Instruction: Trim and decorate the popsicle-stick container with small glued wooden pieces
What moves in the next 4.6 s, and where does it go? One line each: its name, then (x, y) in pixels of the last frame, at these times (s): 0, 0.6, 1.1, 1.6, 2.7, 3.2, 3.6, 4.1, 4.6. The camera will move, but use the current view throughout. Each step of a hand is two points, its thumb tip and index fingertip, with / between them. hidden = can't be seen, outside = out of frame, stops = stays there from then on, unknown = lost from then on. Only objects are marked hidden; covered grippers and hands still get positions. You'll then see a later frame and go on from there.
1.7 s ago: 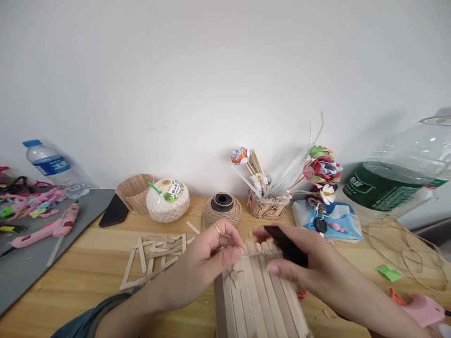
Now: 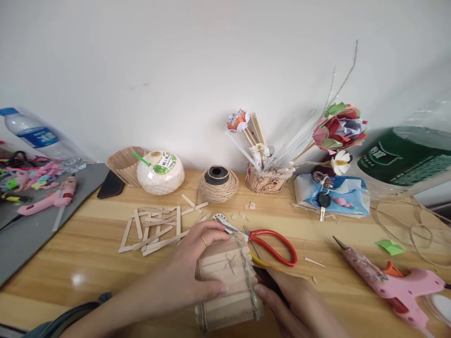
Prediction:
popsicle-stick container: (228, 284) (230, 306) (230, 306) (224, 277) (233, 303) stops
black and dark green utility knife: (273, 286) (270, 295) (309, 279) (272, 268) outside outside outside outside outside
left hand: (226, 292)/(233, 243) (262, 284)/(268, 295) (194, 212)/(197, 245) (231, 265)/(234, 228) (242, 312)/(247, 248) (242, 308)/(249, 251) (242, 309)/(249, 252) (247, 310)/(249, 252) (247, 307)/(247, 251)
right hand: (257, 284)/(244, 284) (253, 293)/(252, 301) (294, 275)/(278, 269) (249, 271)/(246, 271) (304, 336)/(280, 308) outside/(273, 305) outside/(273, 307) outside/(278, 311) outside/(286, 326)

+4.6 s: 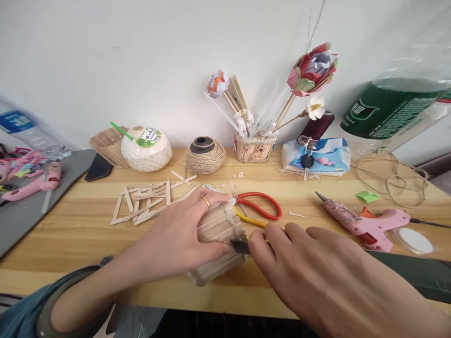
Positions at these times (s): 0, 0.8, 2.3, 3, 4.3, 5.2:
popsicle-stick container: (217, 241) (215, 240) (221, 242) (216, 239) (217, 253) (214, 254)
black and dark green utility knife: (345, 265) (326, 286) (292, 240) (341, 265) (337, 266) (323, 261)
left hand: (230, 242)/(231, 201) (225, 236)/(226, 196) (232, 236)/(217, 189) (232, 240)/(220, 191) (229, 242)/(222, 197) (225, 247)/(216, 198)
right hand: (287, 260)/(266, 254) (273, 252)/(255, 234) (271, 230)/(263, 212) (299, 255)/(259, 237) (284, 251)/(250, 230) (284, 247)/(246, 222)

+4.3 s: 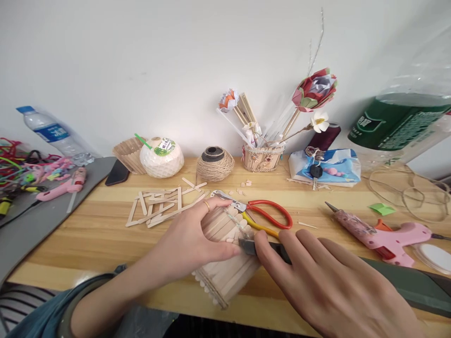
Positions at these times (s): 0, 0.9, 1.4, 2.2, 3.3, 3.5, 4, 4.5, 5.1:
popsicle-stick container: (228, 255) (227, 255) (225, 259) (226, 262) (228, 261) (229, 264) (230, 257) (232, 247) (235, 247)
black and dark green utility knife: (345, 269) (331, 262) (285, 249) (276, 266) (276, 269) (278, 270) (286, 274) (321, 271) (295, 296)
left hand: (239, 245)/(232, 202) (237, 248)/(227, 203) (239, 257)/(228, 203) (240, 257)/(231, 205) (245, 256)/(233, 207) (245, 259)/(234, 207) (250, 260)/(236, 207) (235, 247)/(218, 196) (241, 254)/(208, 227)
right hand: (293, 255)/(259, 234) (292, 250)/(256, 225) (252, 244)/(250, 251) (247, 253)/(243, 252) (262, 256)/(258, 270) (263, 255)/(258, 266) (270, 258)/(269, 279) (283, 259)/(298, 284) (263, 261)/(259, 273)

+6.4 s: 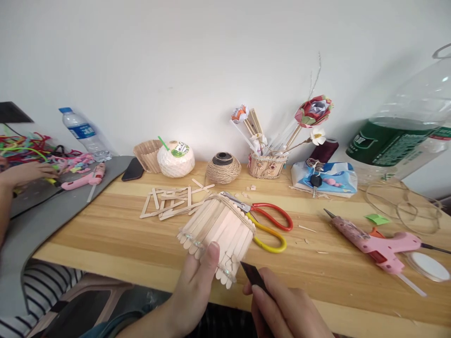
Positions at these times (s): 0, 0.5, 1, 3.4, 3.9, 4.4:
popsicle-stick container: (218, 237) (210, 238) (206, 237) (224, 236) (221, 233) (221, 223)
black and dark green utility knife: hidden hidden (248, 286) hidden hidden (274, 286)
left hand: (212, 235)/(219, 225) (217, 246)/(207, 223) (217, 267)/(214, 248) (233, 242)/(230, 225) (231, 241)/(225, 223) (219, 226)/(209, 201)

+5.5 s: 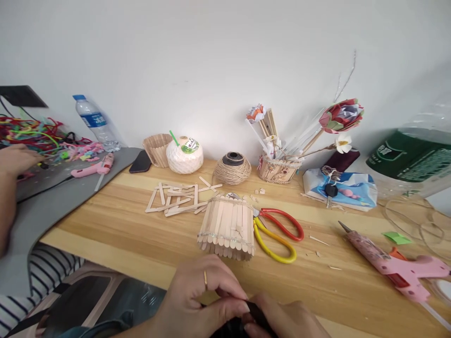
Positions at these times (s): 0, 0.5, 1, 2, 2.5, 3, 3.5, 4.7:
popsicle-stick container: (228, 227) (228, 227) (242, 230) (246, 237) stops
black and dark green utility knife: hidden hidden (305, 255) (324, 232) (328, 227) (332, 222) (318, 209) (323, 203)
left hand: (250, 298)/(255, 298) (202, 248)/(206, 255) (260, 263)/(247, 212) (255, 253)/(250, 217) (247, 244)/(250, 216) (244, 246)/(249, 215) stops

